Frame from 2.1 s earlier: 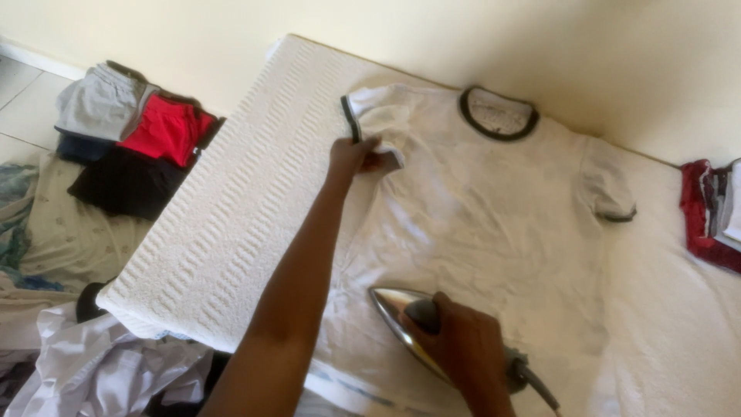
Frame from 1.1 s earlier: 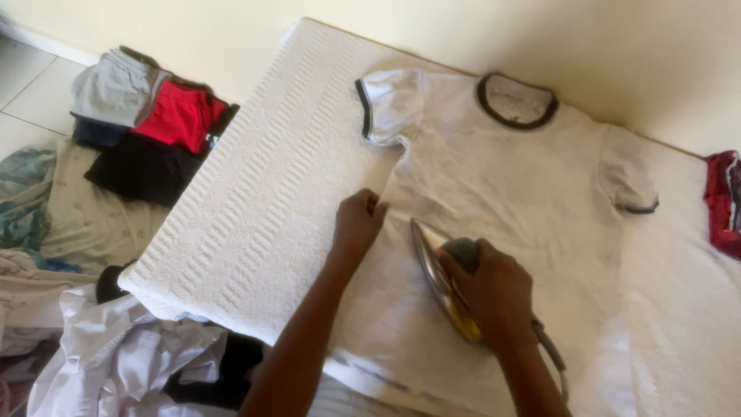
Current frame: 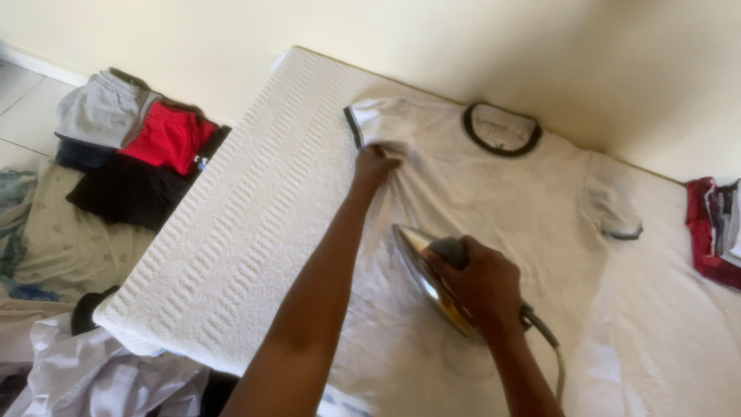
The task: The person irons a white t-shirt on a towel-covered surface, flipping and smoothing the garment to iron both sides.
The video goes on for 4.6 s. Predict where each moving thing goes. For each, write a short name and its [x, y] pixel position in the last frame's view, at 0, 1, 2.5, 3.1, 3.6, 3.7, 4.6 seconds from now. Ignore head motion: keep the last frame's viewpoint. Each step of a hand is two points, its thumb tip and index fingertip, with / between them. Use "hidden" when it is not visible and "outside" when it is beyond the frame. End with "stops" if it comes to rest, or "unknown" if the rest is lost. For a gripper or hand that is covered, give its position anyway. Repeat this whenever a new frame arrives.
white t-shirt with dark trim: [480, 264] [487, 271] [486, 276] [491, 273] [490, 277] [489, 276] [481, 268]
corded clothes iron: [449, 276] [435, 229] [428, 251] [427, 269] [427, 281] [426, 283] [418, 309]
left hand: [400, 159]/[386, 170] [385, 207]/[381, 206] [353, 279]/[343, 277] [346, 315]/[340, 325] [343, 340]/[332, 357] [346, 345]/[337, 354] [336, 357]/[333, 370]
right hand: [425, 257]/[459, 261] [411, 199]/[443, 206] [397, 229]/[427, 226] [392, 254]/[427, 246] [394, 262]/[423, 261] [394, 262]/[424, 261] [387, 299]/[416, 293]

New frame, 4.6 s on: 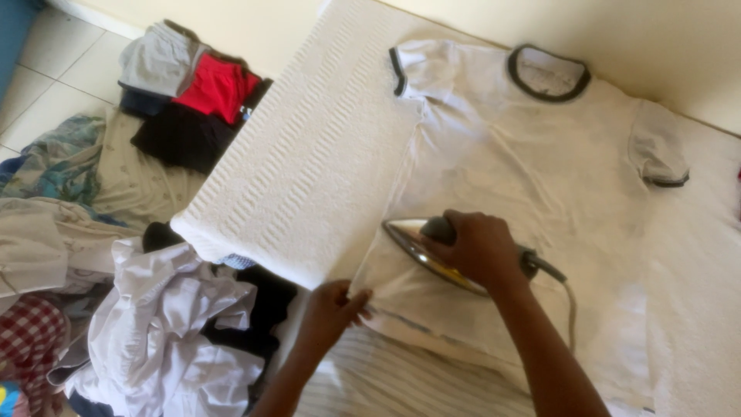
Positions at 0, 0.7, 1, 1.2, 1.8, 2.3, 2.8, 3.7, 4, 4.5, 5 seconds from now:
white t-shirt with dark trim: [519, 214] [509, 197] [509, 197] [509, 197] [509, 197] [509, 197] [509, 197] [509, 197] [477, 201] [496, 209] [515, 229]
corded clothes iron: [452, 251] [493, 286] [508, 295] [518, 285] [522, 238] [564, 247] [582, 274] [634, 332] [619, 336] [626, 329] [647, 274]
left hand: [371, 292]/[367, 304] [433, 200]/[440, 196] [434, 204]/[441, 200] [440, 209]/[442, 203] [445, 227]/[444, 203] [445, 230]/[443, 204] [446, 231]/[445, 204] [580, 204]/[577, 207] [621, 182]/[630, 146] [668, 151]/[657, 159] [640, 172]/[646, 148]
right hand: [422, 240]/[450, 238] [458, 274]/[495, 263] [475, 280]/[515, 275] [483, 261]/[525, 268] [501, 202]/[538, 214] [550, 208]/[581, 226] [566, 238]/[598, 255] [624, 288]/[646, 318] [620, 294]/[639, 329] [624, 285]/[644, 318] [653, 230]/[666, 258]

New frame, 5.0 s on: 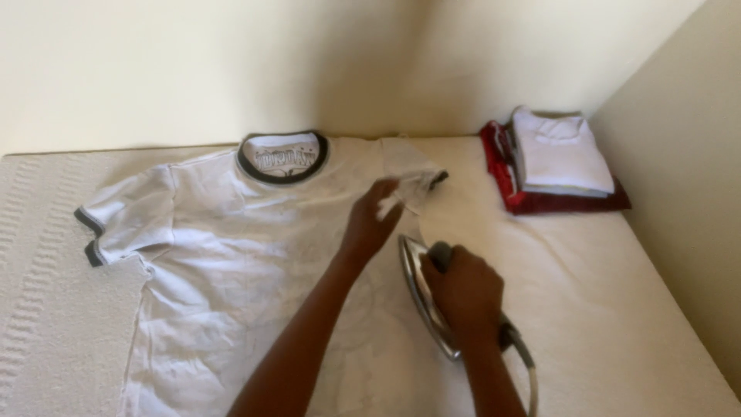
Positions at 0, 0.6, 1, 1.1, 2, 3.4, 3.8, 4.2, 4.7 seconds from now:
corded clothes iron: [442, 295] [433, 269] [431, 330] [427, 340] [368, 294] [262, 268] [253, 316] [286, 282] [298, 254]
left hand: [402, 204]/[397, 181] [317, 292]/[307, 261] [306, 286]/[285, 254] [305, 285]/[283, 253] [296, 286]/[278, 257] [127, 307]/[144, 272] [133, 307]/[150, 271] [193, 279]/[223, 248] [207, 274]/[233, 249]
right hand: [424, 257]/[452, 271] [400, 232]/[438, 243] [394, 312]/[433, 303] [390, 331]/[425, 324] [328, 291]/[371, 267] [211, 263]/[257, 245] [202, 323]/[248, 294] [233, 265]/[290, 252] [252, 234]/[303, 225]

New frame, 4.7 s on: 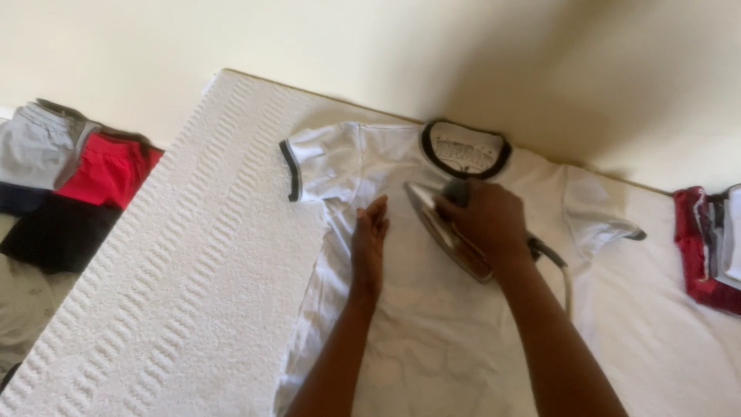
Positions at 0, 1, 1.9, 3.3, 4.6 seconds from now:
corded clothes iron: [461, 228] [491, 308] [541, 408] outside outside
left hand: [357, 214]/[380, 199] [369, 204]/[398, 198] [419, 261]/[409, 233] outside/[355, 381] outside
right hand: [431, 194]/[469, 201] [462, 271]/[498, 286] [508, 368]/[555, 379] outside/[518, 408] outside

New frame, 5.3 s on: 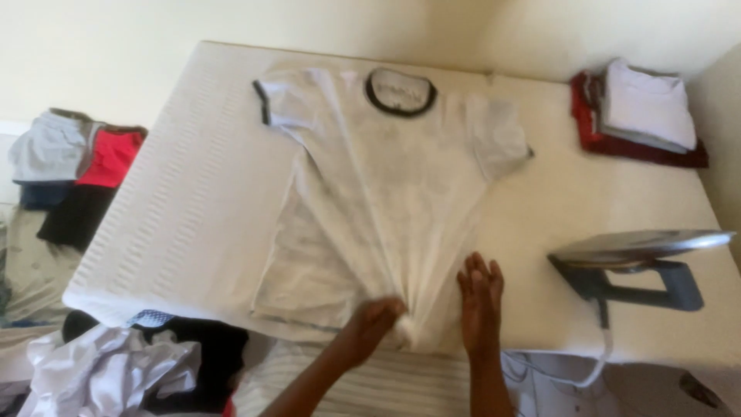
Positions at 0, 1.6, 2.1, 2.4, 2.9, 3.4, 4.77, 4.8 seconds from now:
white t-shirt with dark trim: [382, 208] [263, 270] [302, 101] [301, 133] [324, 282] [311, 271] [276, 254] [278, 261]
left hand: [399, 308]/[390, 326] [48, 259]/[48, 229] unknown
right hand: [480, 280]/[490, 264] [420, 62]/[408, 55] unknown

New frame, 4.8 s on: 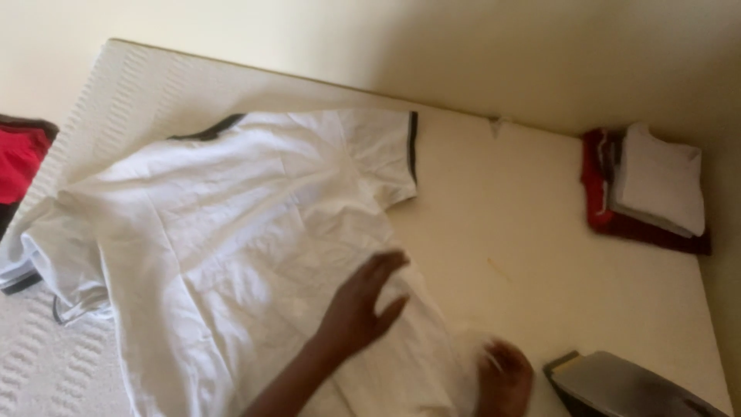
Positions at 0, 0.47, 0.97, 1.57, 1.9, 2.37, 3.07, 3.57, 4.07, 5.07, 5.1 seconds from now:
white t-shirt with dark trim: [272, 295] [286, 309] [255, 337] [177, 376] stops
corded clothes iron: [631, 392] [592, 367] [502, 308] [280, 260] [321, 251] [339, 246] [256, 307] [247, 277] [210, 241] [179, 238] [179, 233]
left hand: [403, 300]/[407, 261] [402, 218]/[396, 182] [387, 215]/[384, 198] [285, 222]/[307, 190] [289, 234]/[306, 201] [294, 229]/[318, 200] [296, 230]/[317, 201] [244, 241]/[256, 204] [226, 250]/[226, 215] [173, 213]/[143, 192] [168, 210]/[133, 188]

